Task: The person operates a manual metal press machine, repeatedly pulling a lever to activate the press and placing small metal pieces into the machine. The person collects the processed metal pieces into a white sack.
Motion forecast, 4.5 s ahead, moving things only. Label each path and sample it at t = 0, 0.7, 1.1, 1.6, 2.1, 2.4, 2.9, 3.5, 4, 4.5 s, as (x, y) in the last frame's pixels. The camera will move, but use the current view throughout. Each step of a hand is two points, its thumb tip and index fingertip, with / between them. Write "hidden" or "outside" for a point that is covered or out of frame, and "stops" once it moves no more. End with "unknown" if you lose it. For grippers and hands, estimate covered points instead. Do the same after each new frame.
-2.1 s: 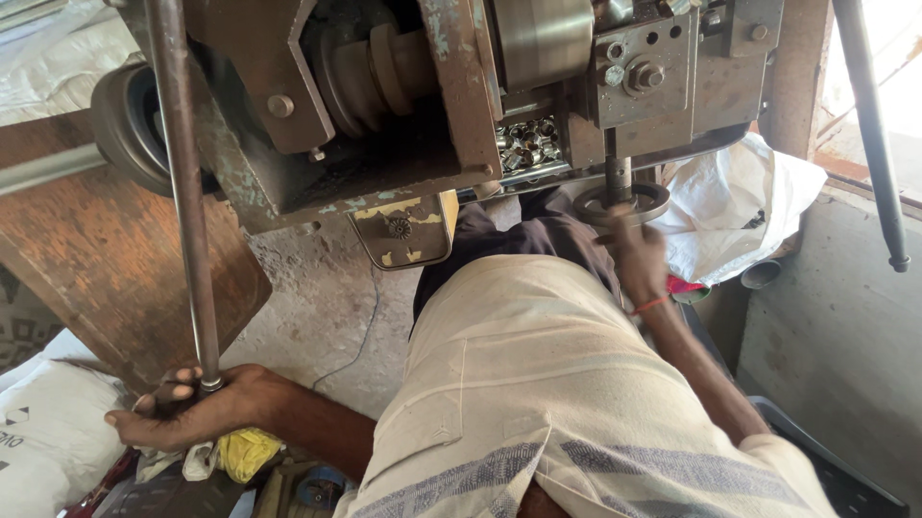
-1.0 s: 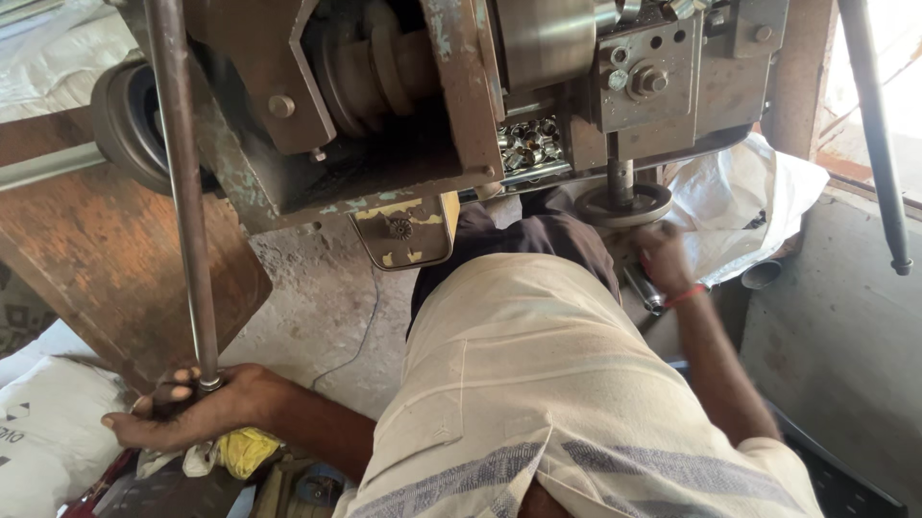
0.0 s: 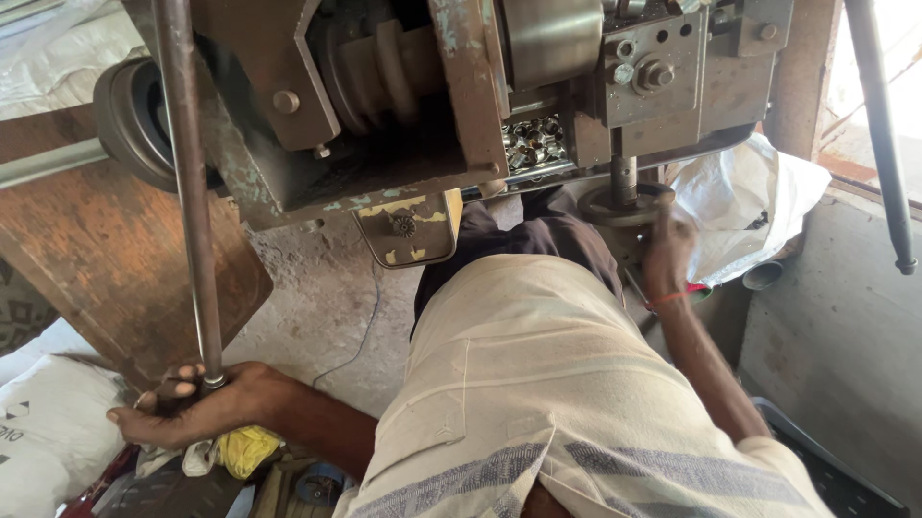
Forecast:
left hand: (112, 423)/(150, 402) (136, 424)/(164, 397) (109, 420)/(152, 405) (109, 423)/(150, 404) (112, 421)/(153, 404) (111, 422)/(150, 402) (133, 423)/(161, 400) (105, 424)/(144, 405) stops
right hand: (660, 202)/(629, 225) (610, 217)/(615, 216) (616, 227)/(606, 232) (688, 199)/(643, 208) (686, 198)/(648, 218) (594, 217)/(599, 219) (620, 215)/(619, 207) (596, 225)/(589, 219) (702, 181)/(653, 209) (594, 203)/(594, 204)

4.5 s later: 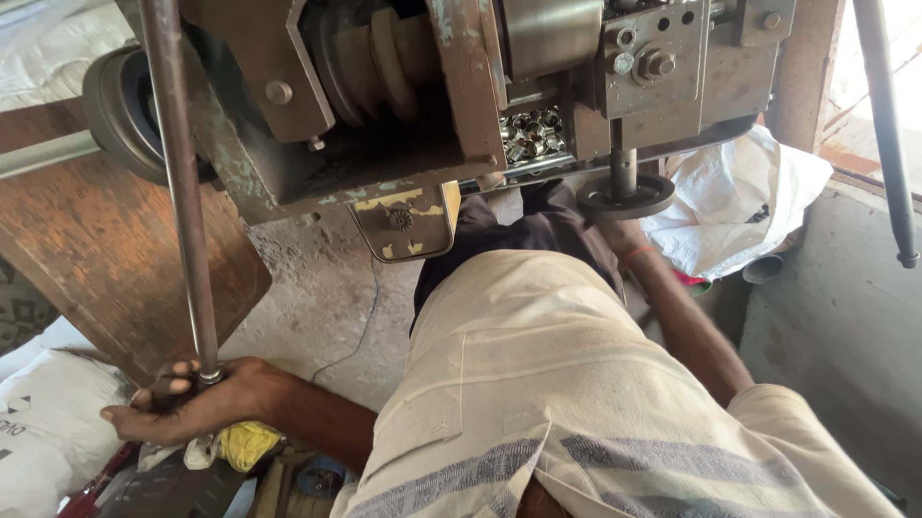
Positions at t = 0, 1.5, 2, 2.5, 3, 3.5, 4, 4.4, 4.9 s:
left hand: (113, 421)/(148, 399) (120, 422)/(155, 399) (117, 417)/(156, 398) (118, 417)/(150, 393) (111, 418)/(148, 397) (114, 419)/(155, 403) (113, 416)/(156, 401) (111, 420)/(150, 401) (134, 422)/(161, 396)
right hand: (596, 199)/(596, 200) (708, 188)/(656, 197) (611, 213)/(600, 228) (596, 241)/(598, 236) (618, 224)/(603, 216) (668, 200)/(635, 205) (712, 183)/(659, 215) (619, 202)/(609, 202) (617, 211)/(613, 205)

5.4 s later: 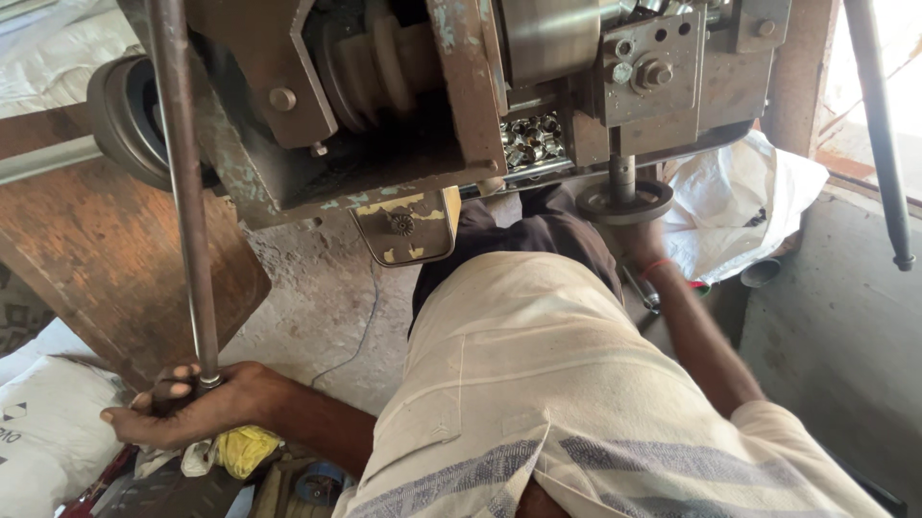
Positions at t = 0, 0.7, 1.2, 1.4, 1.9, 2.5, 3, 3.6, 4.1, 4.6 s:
right hand: (608, 218)/(617, 212) (707, 182)/(658, 216) (642, 206)/(633, 203) (613, 253)/(601, 244) (605, 237)/(589, 239) (693, 196)/(648, 200) (687, 198)/(647, 221) (600, 247)/(589, 251) (610, 226)/(606, 219) (676, 205)/(637, 205)

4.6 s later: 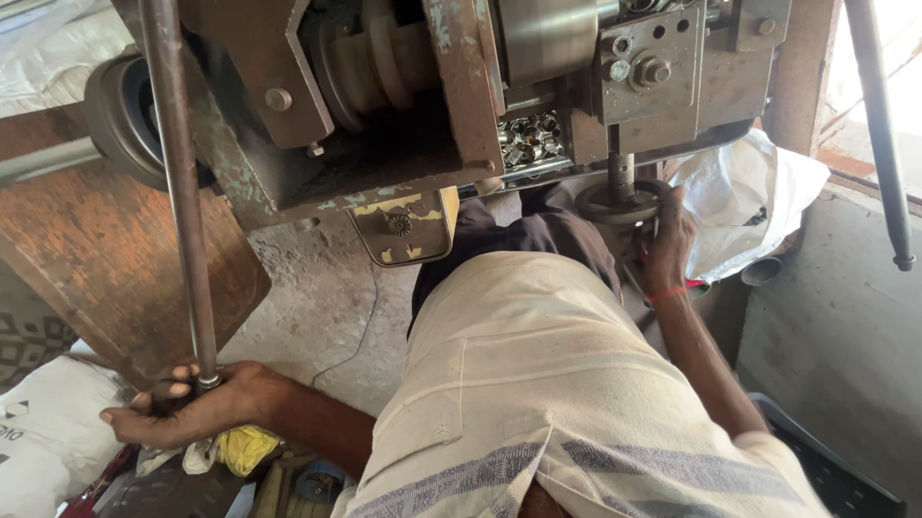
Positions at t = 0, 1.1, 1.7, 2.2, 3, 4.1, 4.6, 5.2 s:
right hand: (678, 201)/(639, 201) (595, 241)/(584, 249) (631, 211)/(620, 211) (701, 189)/(650, 197) (648, 207)/(630, 217) (623, 214)/(607, 223) (708, 181)/(660, 213) (644, 220)/(626, 226)

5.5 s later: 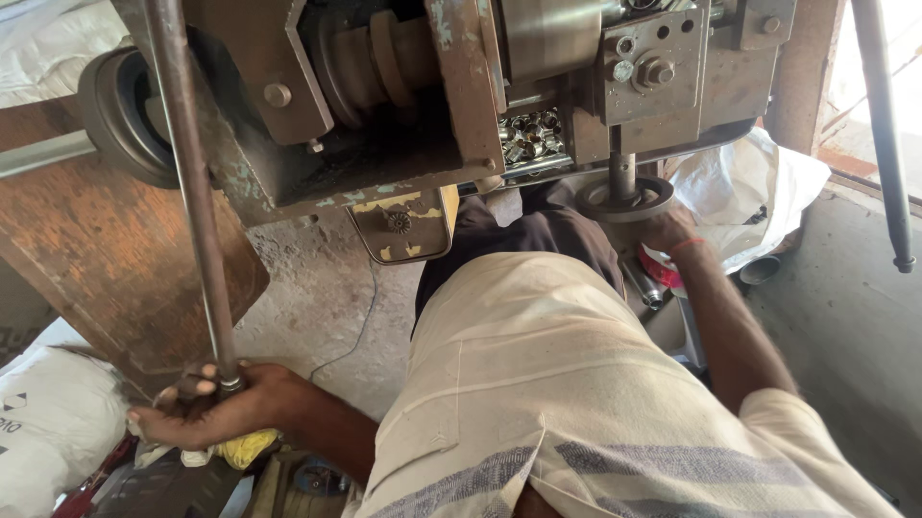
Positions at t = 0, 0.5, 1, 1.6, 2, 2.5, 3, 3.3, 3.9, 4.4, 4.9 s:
long steel lever: (197, 193) (183, 188) (184, 187) (183, 188) (183, 187) (181, 184) (177, 184) (181, 186) (186, 195) stops
left hand: (141, 426)/(136, 395) (111, 422)/(150, 403) (114, 421)/(142, 397) (116, 420)/(145, 399) (115, 419)/(145, 396) (105, 416)/(146, 400) (110, 420)/(137, 398) (112, 421)/(137, 395) (113, 417)/(150, 399) (131, 422)/(126, 392) (118, 419)/(146, 392)
right hand: (624, 223)/(627, 210) (640, 209)/(633, 200) (704, 191)/(653, 199) (576, 215)/(574, 213) (603, 239)/(589, 234) (610, 223)/(594, 218) (679, 198)/(638, 216) (705, 175)/(651, 206) (645, 214)/(629, 215) (608, 215)/(609, 205) (595, 222)/(594, 217)

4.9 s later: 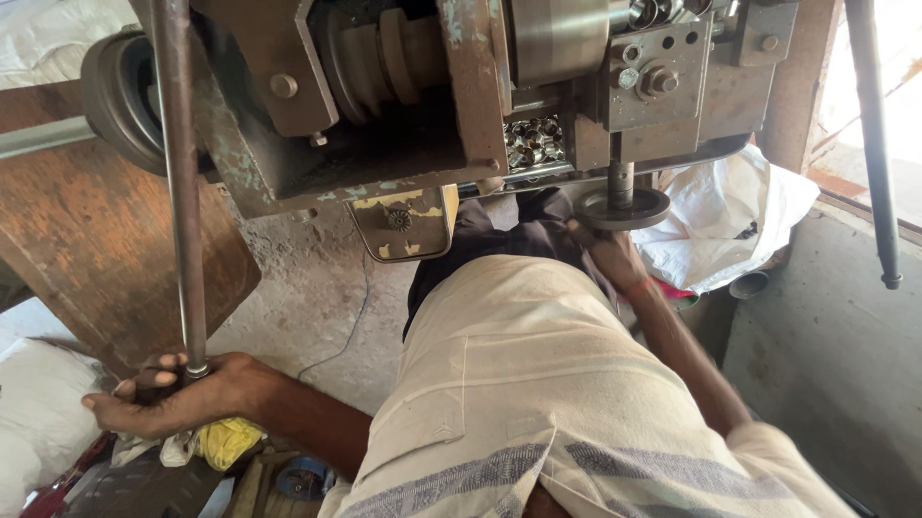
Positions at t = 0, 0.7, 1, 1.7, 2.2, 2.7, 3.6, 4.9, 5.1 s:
long steel lever: (183, 187) (186, 189) (185, 187) (194, 185) (182, 186) (185, 183) (481, 95) (504, 92) (510, 91)
round metal handwheel: (622, 207) (624, 206) (622, 204) (627, 199) (620, 208) (624, 205) (721, 332) (707, 340) (705, 345)
left hand: (94, 411)/(125, 384) (93, 412)/(135, 386) (96, 411)/(126, 386) (119, 416)/(135, 384) (86, 410)/(124, 392) (92, 411)/(127, 388) (266, 175)/(301, 183) (270, 155)/(306, 169) (276, 152)/(310, 169)
right hand: (588, 228)/(587, 224) (713, 193)/(661, 224) (577, 219)/(580, 221) (614, 208)/(608, 208) (598, 222)/(590, 219) (695, 189)/(644, 204) (652, 296)/(652, 289) (655, 331)/(658, 329) (648, 333)/(653, 330)

